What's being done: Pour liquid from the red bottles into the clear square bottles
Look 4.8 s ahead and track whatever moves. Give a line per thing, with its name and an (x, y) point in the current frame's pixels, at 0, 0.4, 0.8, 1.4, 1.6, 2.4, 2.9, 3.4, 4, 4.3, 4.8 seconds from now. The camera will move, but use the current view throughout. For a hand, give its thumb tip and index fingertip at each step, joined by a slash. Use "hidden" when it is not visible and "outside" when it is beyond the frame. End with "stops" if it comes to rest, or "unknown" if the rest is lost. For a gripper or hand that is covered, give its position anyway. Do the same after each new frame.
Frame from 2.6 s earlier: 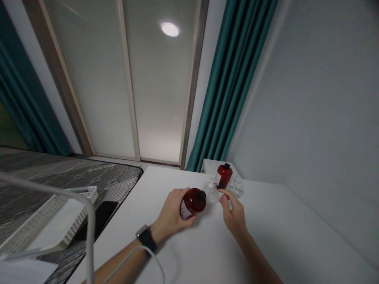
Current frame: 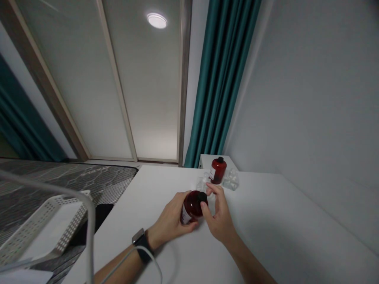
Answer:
red bottle with white label: (193, 207) (194, 207) (192, 206) (188, 203) (188, 202) (179, 194) (169, 186) stops
black bottle cap: (203, 197) (203, 197) (207, 192) (220, 191) (221, 198) (224, 199) stops
clear square bottle: (202, 186) (202, 186) (202, 186) (202, 186) (202, 186) (202, 186) (203, 190) (198, 196) (187, 207) (189, 210) (188, 211)
white pump head with tube: (204, 178) (204, 178) (204, 178) (204, 178) (204, 178) (204, 178) (205, 179) (200, 184) (186, 199) (187, 201) (187, 202)
left hand: (193, 222)/(195, 194) (193, 222)/(196, 194) (193, 220)/(193, 192) (190, 216)/(190, 190) (190, 215)/(190, 190) (182, 201)/(178, 182) (173, 190)/(166, 176) (173, 189)/(165, 174) (186, 206)/(190, 196) (187, 206)/(191, 201) (189, 208)/(186, 206)
right hand: (204, 202)/(205, 186) (200, 203)/(202, 187) (209, 197)/(205, 187) (221, 193)/(221, 190) (222, 196)/(217, 197) (225, 200)/(220, 191) (206, 191)/(208, 176) (199, 199)/(203, 181) (187, 218)/(193, 183) (186, 221)/(193, 184) (186, 222)/(192, 184)

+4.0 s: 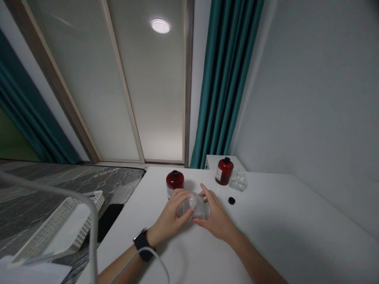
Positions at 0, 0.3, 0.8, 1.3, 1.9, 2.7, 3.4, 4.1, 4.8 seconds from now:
clear square bottle: (195, 208) (197, 211) (196, 212) (200, 209) (201, 209) (198, 210) (202, 216) stops
white pump head with tube: (193, 200) (194, 202) (195, 204) (197, 200) stops
left hand: (193, 207)/(196, 197) (194, 207)/(198, 202) (196, 209)/(193, 207) (196, 211)/(190, 202) (195, 210)/(194, 194) (196, 212)/(196, 199) (198, 214)/(196, 202) (199, 214)/(194, 206) (199, 213)/(194, 206)
right hand: (194, 220)/(200, 184) (194, 222)/(199, 185) (193, 223)/(198, 185) (197, 218)/(202, 182) (196, 217)/(202, 183) (196, 218)/(201, 184) (213, 199)/(208, 184) (201, 206)/(203, 184) (201, 206)/(203, 185)

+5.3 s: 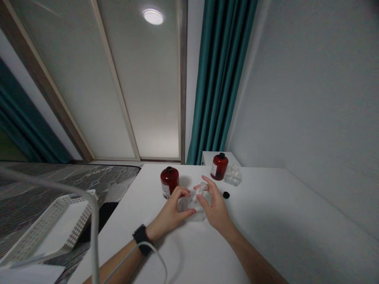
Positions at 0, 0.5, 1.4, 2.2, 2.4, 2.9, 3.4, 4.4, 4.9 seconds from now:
white pump head with tube: (201, 189) (216, 184) (210, 186) (209, 186) (214, 182) (219, 183) (216, 190) stops
right hand: (198, 194)/(201, 178) (214, 184)/(219, 173) (208, 185)/(213, 173) (207, 186)/(212, 174) (214, 180)/(219, 171) (218, 181)/(222, 173) (214, 192)/(213, 184) (222, 201)/(211, 188) (216, 196)/(210, 185)

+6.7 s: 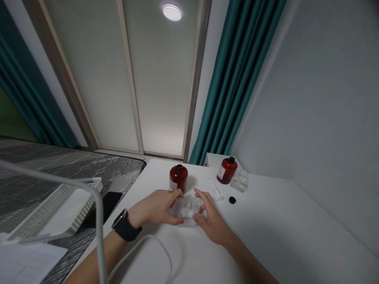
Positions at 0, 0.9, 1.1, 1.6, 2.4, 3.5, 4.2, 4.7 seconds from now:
red bottle with white label: (178, 179) (178, 180) (183, 180) (210, 194) (215, 201) (219, 208) stops
clear square bottle: (188, 211) (184, 211) (185, 212) (186, 211) (194, 206) stops
left hand: (181, 221)/(182, 202) (177, 224)/(180, 202) (177, 224)/(179, 203) (179, 221)/(179, 205) (193, 220)/(192, 194) (200, 215)/(195, 190) (198, 222)/(198, 191) (195, 221)/(195, 190)
right hand: (192, 215)/(194, 190) (178, 183)/(179, 165) (184, 183)/(185, 166) (210, 197)/(212, 179) (208, 208)/(215, 185) (211, 210)/(224, 186) (209, 215)/(218, 189) (213, 217)/(215, 188)

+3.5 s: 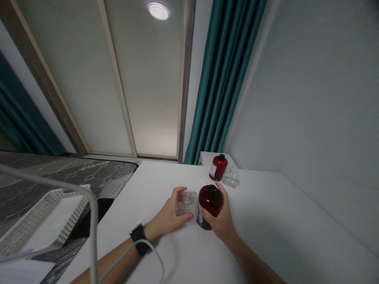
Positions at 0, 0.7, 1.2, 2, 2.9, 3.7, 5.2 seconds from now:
red bottle with white label: (210, 205) (208, 205) (209, 205) (211, 203) (214, 218) (216, 223) (219, 221)
clear square bottle: (186, 205) (186, 206) (184, 205) (186, 203) (190, 213) (193, 215) (195, 217)
left hand: (192, 214)/(186, 190) (190, 222)/(189, 191) (188, 220)/(186, 190) (188, 213)/(185, 188) (194, 228)/(193, 198) (196, 233)/(192, 205) (200, 234)/(193, 209)
right hand: (202, 208)/(215, 184) (202, 213)/(209, 187) (205, 215)/(207, 186) (206, 210)/(211, 185) (216, 233)/(203, 203) (220, 238)/(203, 208) (223, 236)/(203, 211)

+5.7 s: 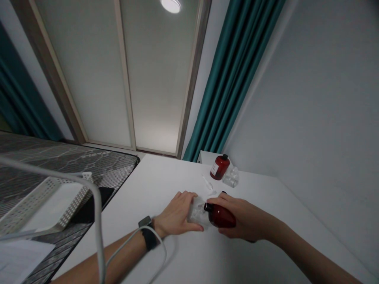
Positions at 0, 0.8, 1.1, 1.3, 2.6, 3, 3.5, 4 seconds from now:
left hand: (202, 232)/(199, 200) (200, 227)/(199, 202) (198, 229)/(199, 202) stops

